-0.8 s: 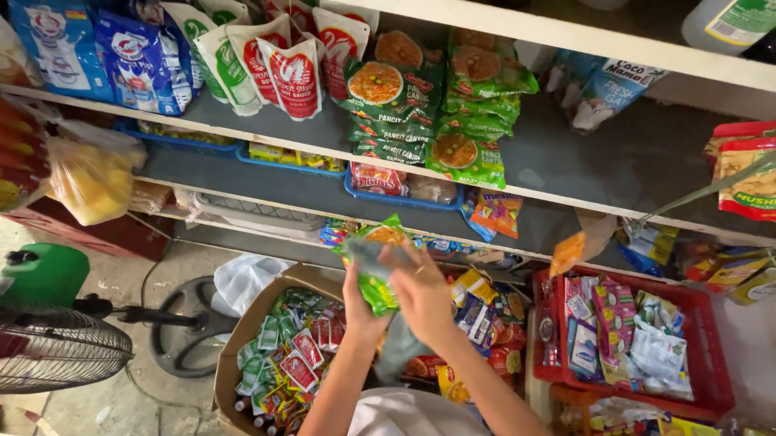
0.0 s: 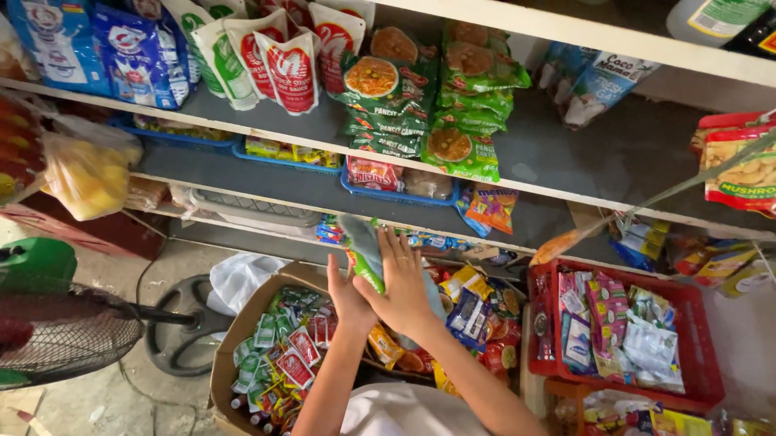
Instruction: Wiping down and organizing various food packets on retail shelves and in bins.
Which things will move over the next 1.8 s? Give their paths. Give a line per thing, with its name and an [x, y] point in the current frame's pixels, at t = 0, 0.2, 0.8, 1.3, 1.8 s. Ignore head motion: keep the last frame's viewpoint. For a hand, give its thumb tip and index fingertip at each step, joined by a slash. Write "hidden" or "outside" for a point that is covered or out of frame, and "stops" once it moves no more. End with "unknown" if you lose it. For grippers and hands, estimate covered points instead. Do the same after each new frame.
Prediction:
light green noodle packet: [365, 266] [379, 260] [382, 268] [353, 243] [359, 280]
gray cleaning cloth: [378, 260] [389, 275] [434, 272] [382, 248] [359, 252]
left hand: [332, 258]/[364, 237] [362, 252]/[361, 226] [352, 253]/[370, 246] [340, 250]/[361, 238] [335, 253]/[354, 238]
right hand: [363, 271]/[382, 233] [365, 286]/[391, 237] [445, 249]/[442, 265] [374, 259]/[371, 246] [354, 261]/[340, 234]

